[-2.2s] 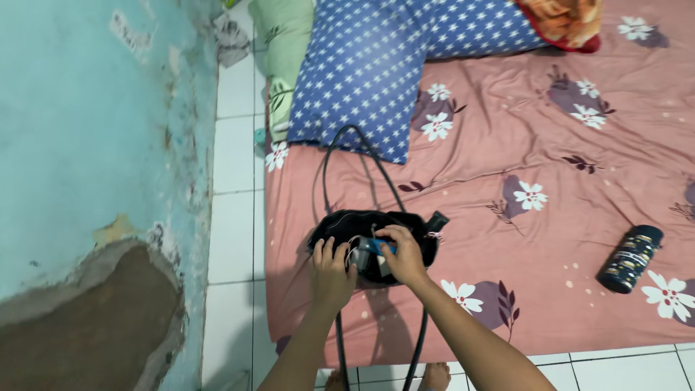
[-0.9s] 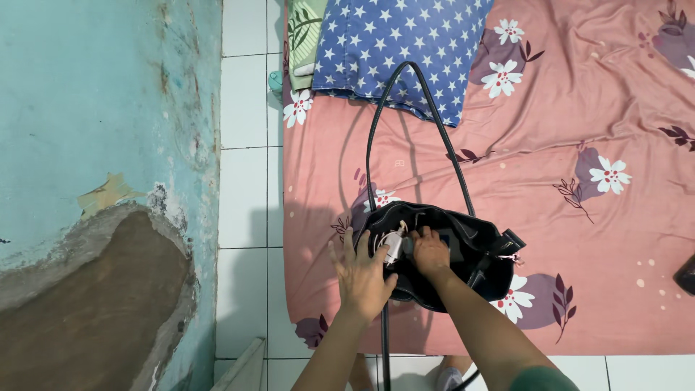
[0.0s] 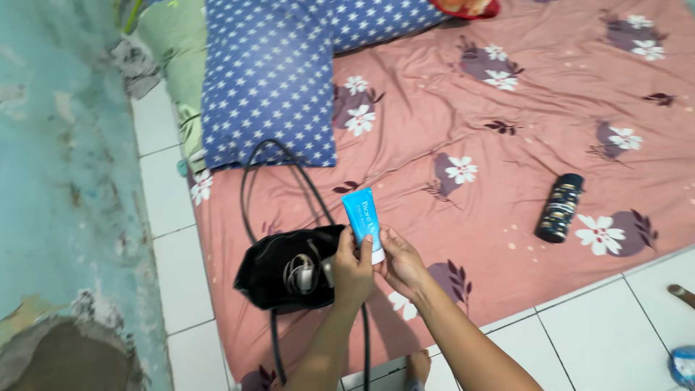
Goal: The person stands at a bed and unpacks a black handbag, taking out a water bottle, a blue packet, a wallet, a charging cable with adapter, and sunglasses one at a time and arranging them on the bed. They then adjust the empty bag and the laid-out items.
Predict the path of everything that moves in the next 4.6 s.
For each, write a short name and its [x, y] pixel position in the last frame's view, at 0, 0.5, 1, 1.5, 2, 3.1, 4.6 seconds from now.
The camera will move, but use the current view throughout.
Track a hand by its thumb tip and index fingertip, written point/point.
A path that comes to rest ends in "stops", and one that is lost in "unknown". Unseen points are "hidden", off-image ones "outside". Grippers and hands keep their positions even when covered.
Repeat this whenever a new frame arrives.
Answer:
black handbag: [293, 267] [293, 267] [293, 267] [293, 267] [293, 267] [293, 267] [352, 272]
blue sunscreen tube: [364, 220] [481, 202] [590, 217] [592, 227] [588, 224] [575, 225] [575, 225]
left hand: [371, 237]/[363, 225] [474, 202]/[470, 194] [550, 217]/[542, 193] [546, 228]/[551, 205] [549, 226]/[554, 201] [365, 255]/[355, 227] [293, 337]/[281, 324]
right hand: [384, 230]/[370, 228] [480, 227]/[482, 202] [584, 224]/[595, 221] [592, 232]/[598, 233] [578, 230]/[584, 223] [383, 210]/[381, 197] [331, 272]/[331, 262]

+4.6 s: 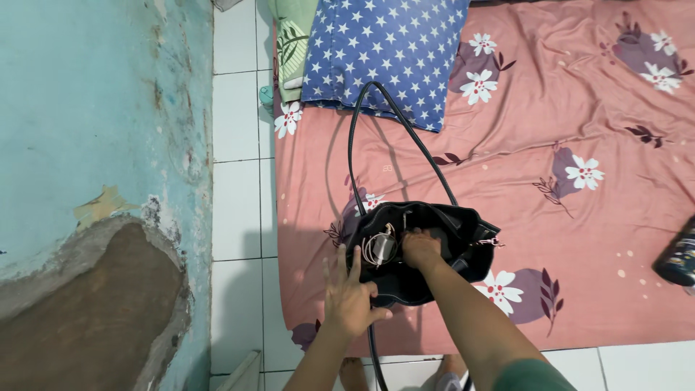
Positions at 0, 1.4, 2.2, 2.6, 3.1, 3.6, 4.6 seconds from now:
black handbag: [420, 252] [355, 236] stops
cream wallet: hidden [477, 244] [600, 253] [677, 221] [645, 214] [641, 219] [641, 219]
left hand: [389, 318]/[372, 299] [470, 274]/[452, 244] [589, 228]/[576, 217] [637, 240]/[635, 229] [652, 243]/[652, 233] [658, 241]/[656, 228] [459, 240]/[457, 223]
right hand: [411, 250]/[410, 237] [503, 238]/[491, 213] [625, 253]/[592, 244] [684, 240]/[667, 237] [645, 230]/[633, 230] [639, 237]/[633, 232] [481, 196]/[482, 181]

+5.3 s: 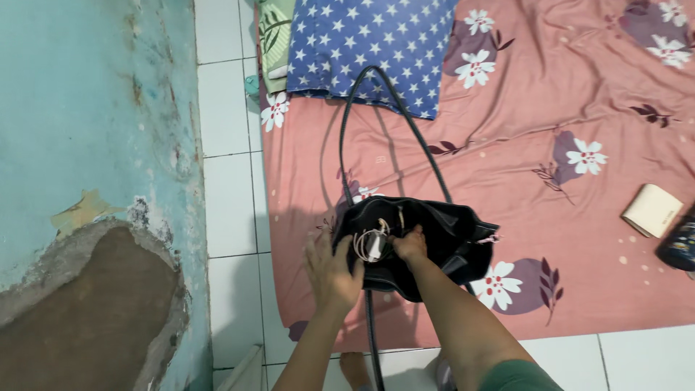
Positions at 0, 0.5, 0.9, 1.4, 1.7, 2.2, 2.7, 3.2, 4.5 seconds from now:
black handbag: [415, 247] [433, 254] [422, 255] [371, 240] stops
white charger with coiled cable: [372, 245] [370, 245] [374, 247] [462, 224] [505, 220] [625, 222] [643, 209] [617, 195] [624, 192]
left hand: [360, 262]/[348, 236] [362, 262]/[349, 233] [368, 258]/[355, 231] [438, 247]/[422, 221] [486, 238]/[476, 228] [606, 236]/[583, 214] [624, 230]/[616, 206] [613, 221]/[612, 200] [440, 241]/[433, 219]
right hand: [389, 238]/[422, 226] [375, 253]/[390, 233] [381, 261]/[383, 241] [468, 217]/[466, 196] [526, 199]/[498, 193] [614, 218]/[602, 193] [636, 210]/[645, 207] [610, 201]/[626, 197] [512, 202]/[530, 187]

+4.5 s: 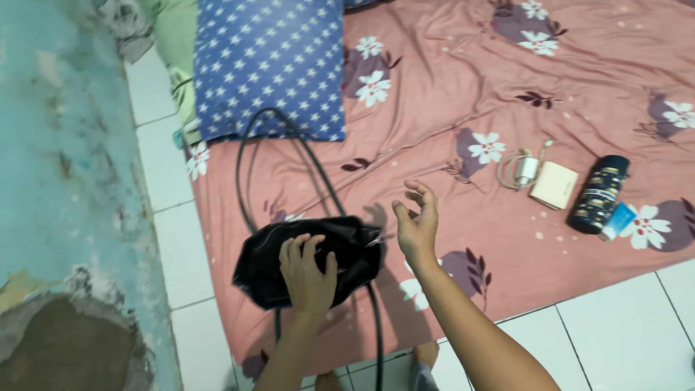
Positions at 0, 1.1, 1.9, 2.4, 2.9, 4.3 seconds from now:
black handbag: [307, 262] [354, 279] [352, 277] [336, 274] [309, 263] [309, 263]
black sunglasses: hidden hidden hidden [309, 236] [310, 224] [431, 199]
left hand: [332, 256]/[322, 237] [304, 311]/[277, 255] [302, 304]/[277, 256] [302, 292]/[279, 260] [307, 241]/[311, 231] [396, 185]/[397, 172]
right hand: [397, 205]/[407, 188] [351, 275]/[348, 267] [328, 280]/[331, 267] [330, 236]/[333, 233] [327, 254]/[318, 240] [478, 194]/[469, 182]

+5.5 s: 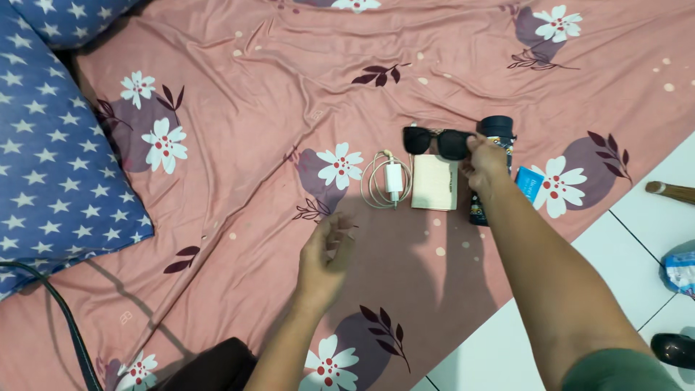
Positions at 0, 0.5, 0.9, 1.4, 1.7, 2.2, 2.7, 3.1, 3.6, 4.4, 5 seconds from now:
black handbag: [212, 370] [212, 370] [212, 370] [212, 370] [212, 370] [244, 358] [235, 372] outside outside outside outside
left hand: [350, 236]/[348, 213] [340, 251]/[337, 227] [299, 282]/[290, 258] outside outside outside outside outside outside outside outside
right hand: [471, 139]/[470, 132] [439, 163]/[440, 148] [386, 176]/[391, 158] [307, 247]/[317, 222] [187, 352]/[190, 315] outside outside/[182, 381] outside outside outside outside/[244, 383]

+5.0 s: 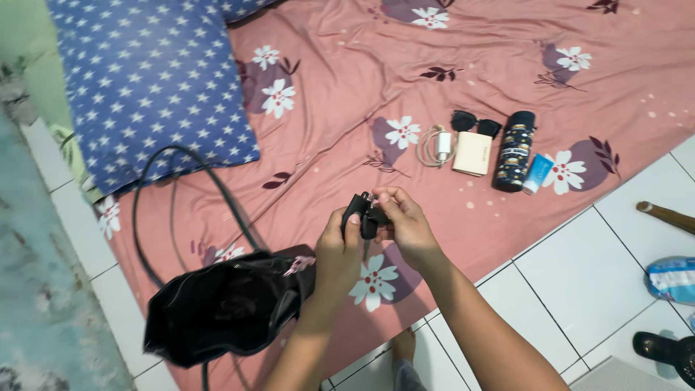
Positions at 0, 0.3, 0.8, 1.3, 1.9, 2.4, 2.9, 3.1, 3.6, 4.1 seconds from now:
keys with black fob: [365, 215] [425, 184] [480, 178] [453, 178] [458, 179] stops
left hand: [354, 216]/[355, 207] [423, 180]/[426, 175] [444, 179]/[430, 159] [436, 182]/[429, 166] [428, 191]/[420, 174] [409, 194]/[398, 173] [395, 268]/[377, 234] [393, 328]/[371, 288] outside outside
right hand: [387, 194]/[374, 200] [462, 168]/[433, 167] [476, 175]/[472, 173] [466, 180]/[462, 176] [473, 180]/[471, 170] [461, 170]/[468, 154] [506, 208]/[525, 181] [535, 256]/[559, 223] outside outside

